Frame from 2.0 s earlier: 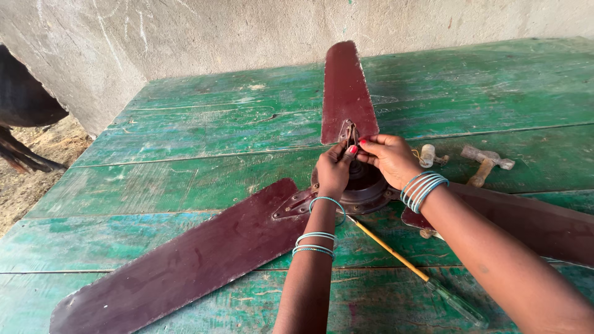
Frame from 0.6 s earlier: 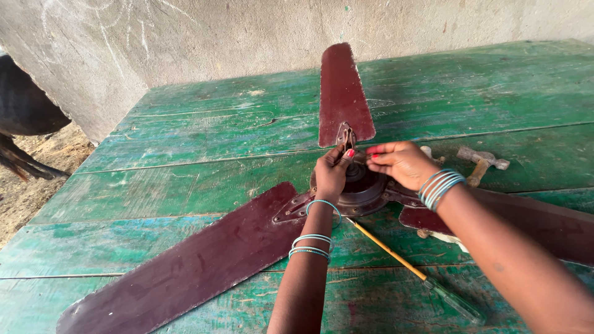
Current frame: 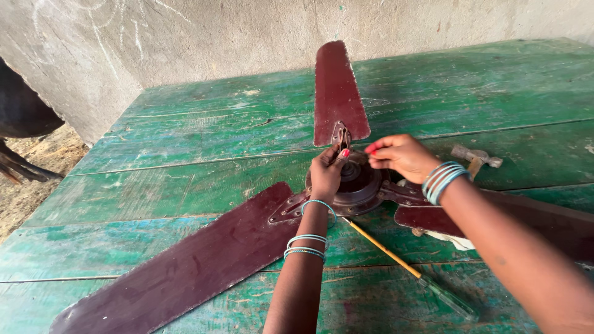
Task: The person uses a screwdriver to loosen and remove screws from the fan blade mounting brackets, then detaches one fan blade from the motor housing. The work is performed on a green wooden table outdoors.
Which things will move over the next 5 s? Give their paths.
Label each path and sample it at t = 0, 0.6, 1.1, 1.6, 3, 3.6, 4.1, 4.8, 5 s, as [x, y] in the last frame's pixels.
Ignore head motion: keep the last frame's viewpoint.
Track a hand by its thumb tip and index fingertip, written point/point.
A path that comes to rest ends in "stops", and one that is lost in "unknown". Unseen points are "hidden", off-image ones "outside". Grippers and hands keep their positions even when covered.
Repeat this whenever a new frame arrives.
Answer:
small brown metal clamp plate: [348, 141] [350, 141] [350, 141] [383, 129] [406, 166] stops
small brown metal clamp plate: [341, 141] [343, 141] [342, 142] [342, 142] [341, 145] [338, 142] [316, 144] [367, 131] [373, 135]
small metal bolt: hidden hidden hidden hidden hidden [345, 149] [330, 150] [378, 142] [383, 145]
left hand: [346, 153]/[343, 144] [345, 156]/[345, 143] [344, 155]/[344, 143] [344, 156]/[344, 144] [344, 157]/[343, 145] [341, 156]/[341, 144] [321, 155]/[320, 146] [370, 145]/[371, 134] [376, 150]/[378, 139]
right hand: [376, 153]/[369, 152] [353, 149]/[350, 148] [352, 153]/[353, 149] [384, 142]/[380, 141] [417, 159]/[419, 163] [354, 154]/[348, 149] [351, 153]/[345, 146] [405, 136]/[395, 135] [402, 149]/[394, 143]

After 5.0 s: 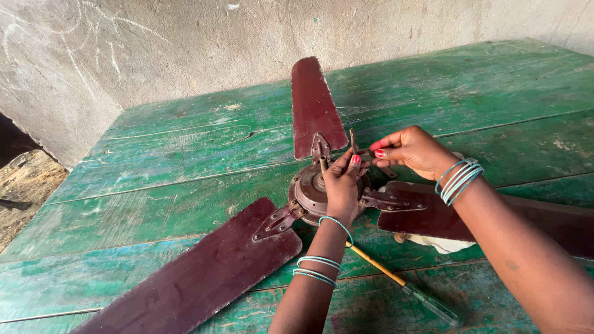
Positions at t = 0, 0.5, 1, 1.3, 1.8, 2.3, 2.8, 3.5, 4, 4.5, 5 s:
small brown metal clamp plate: [353, 143] [357, 147] [357, 148] [357, 148] [363, 150] [368, 153] [376, 161] [381, 166] [385, 169] hidden hidden
small metal bolt: [364, 152] [364, 158] [365, 158] [366, 158] [370, 161] hidden hidden hidden hidden [367, 165] [366, 164]
small metal nut: hidden hidden hidden hidden hidden [395, 157] hidden hidden hidden [378, 159] [375, 164]
left hand: [357, 158]/[358, 147] [360, 162]/[361, 151] [361, 162]/[362, 151] [361, 163]/[362, 151] [365, 164]/[367, 155] [369, 170]/[367, 159] [367, 164]/[369, 162] [364, 167]/[363, 164] [365, 170]/[365, 166] [358, 167]/[359, 159] [358, 166]/[358, 157]
right hand: [382, 156]/[374, 150] [374, 161]/[368, 156] [377, 162]/[370, 154] [379, 162]/[370, 153] [379, 164]/[372, 158] [386, 142]/[382, 152] [380, 153]/[388, 153] [380, 160]/[388, 157] [373, 156]/[379, 159] [384, 157]/[377, 153] [380, 166]/[369, 154]

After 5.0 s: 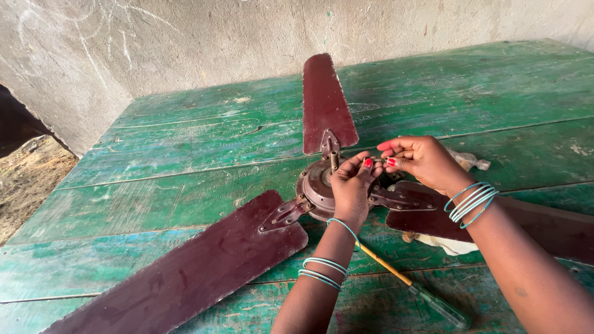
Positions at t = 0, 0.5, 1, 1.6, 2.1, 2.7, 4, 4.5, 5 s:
left hand: [368, 162]/[368, 154] [369, 162]/[368, 155] [371, 162]/[370, 156] [372, 161]/[370, 157] [374, 163]/[373, 157] [380, 172]/[382, 164] [376, 166]/[376, 159] [372, 163]/[371, 157] [367, 162]/[366, 158]
right hand: [391, 163]/[380, 151] [388, 164]/[382, 149] [388, 165]/[385, 151] [387, 162]/[387, 150] [388, 161]/[386, 151] [392, 155]/[388, 166] [391, 157]/[387, 167] [382, 161]/[381, 161] [378, 158]/[378, 164]

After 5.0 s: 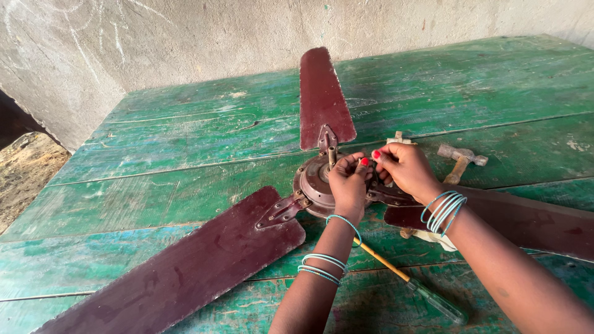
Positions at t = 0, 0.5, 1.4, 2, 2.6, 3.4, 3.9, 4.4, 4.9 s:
small metal bolt: [370, 160] [365, 156] [358, 152] [364, 148] [366, 148] [364, 154] [367, 152] [380, 148] hidden
left hand: [365, 160]/[364, 155] [362, 159]/[360, 153] [358, 157]/[355, 149] [361, 156]/[353, 142] [357, 154]/[353, 147] [359, 160]/[357, 150] [360, 157]/[355, 150] [332, 158]/[321, 150] [328, 181]/[320, 157]
right hand: [376, 156]/[376, 162] [368, 152]/[367, 154] [363, 149]/[362, 151] [372, 147]/[368, 144] [372, 148]/[370, 145] [372, 151]/[369, 148] [371, 152]/[369, 149] [382, 147]/[380, 146] [389, 168]/[391, 162]

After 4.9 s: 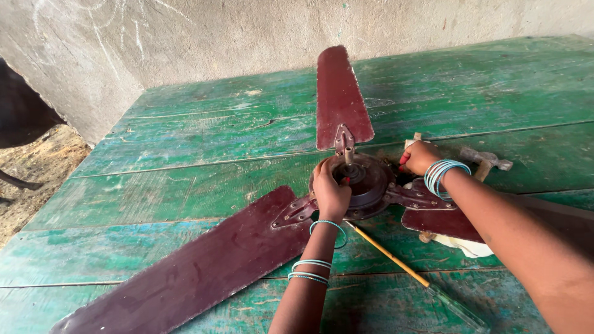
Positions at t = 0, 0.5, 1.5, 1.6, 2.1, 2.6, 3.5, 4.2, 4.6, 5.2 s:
green-handled screwdriver with yellow shaft: [419, 278] [419, 278] [423, 284] [427, 286] [476, 183] [477, 116] [453, 114] [430, 116] [425, 120] [428, 116]
left hand: [342, 182]/[335, 157] [331, 180]/[336, 160] [331, 176]/[336, 166] [331, 175]/[334, 167] [335, 165]/[329, 158] [382, 140]/[376, 138] [378, 168]/[373, 166] [330, 177]/[324, 167] stops
right hand: [403, 170]/[405, 164] [377, 182]/[379, 181] [375, 257]/[383, 250] [375, 259]/[383, 251] [414, 156]/[410, 148] [413, 139]/[405, 115] [448, 103]/[439, 114] [424, 106]/[419, 114] [418, 112]/[413, 117] [419, 111]/[415, 117]

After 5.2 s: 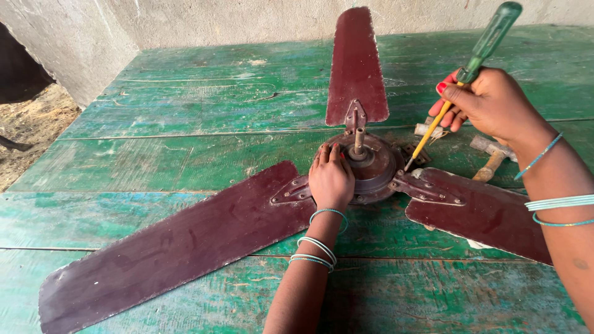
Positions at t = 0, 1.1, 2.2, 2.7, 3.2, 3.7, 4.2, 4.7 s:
green-handled screwdriver with yellow shaft: [455, 94] [445, 96] [441, 97] [441, 95] [432, 93] [430, 93] [433, 93] [415, 95]
left hand: [341, 156]/[335, 145] [341, 155]/[335, 144] [341, 155]/[335, 144] [342, 155]/[336, 144] [343, 155]/[336, 144] [386, 149]/[380, 131] [418, 140]/[413, 141] [407, 142]/[404, 144]
right hand: [445, 88]/[439, 94] [434, 92]/[429, 100] [429, 91]/[426, 100] [429, 90]/[426, 100] [420, 92]/[418, 108] [416, 90]/[417, 110] [424, 88]/[421, 92] [446, 3]/[405, 45]

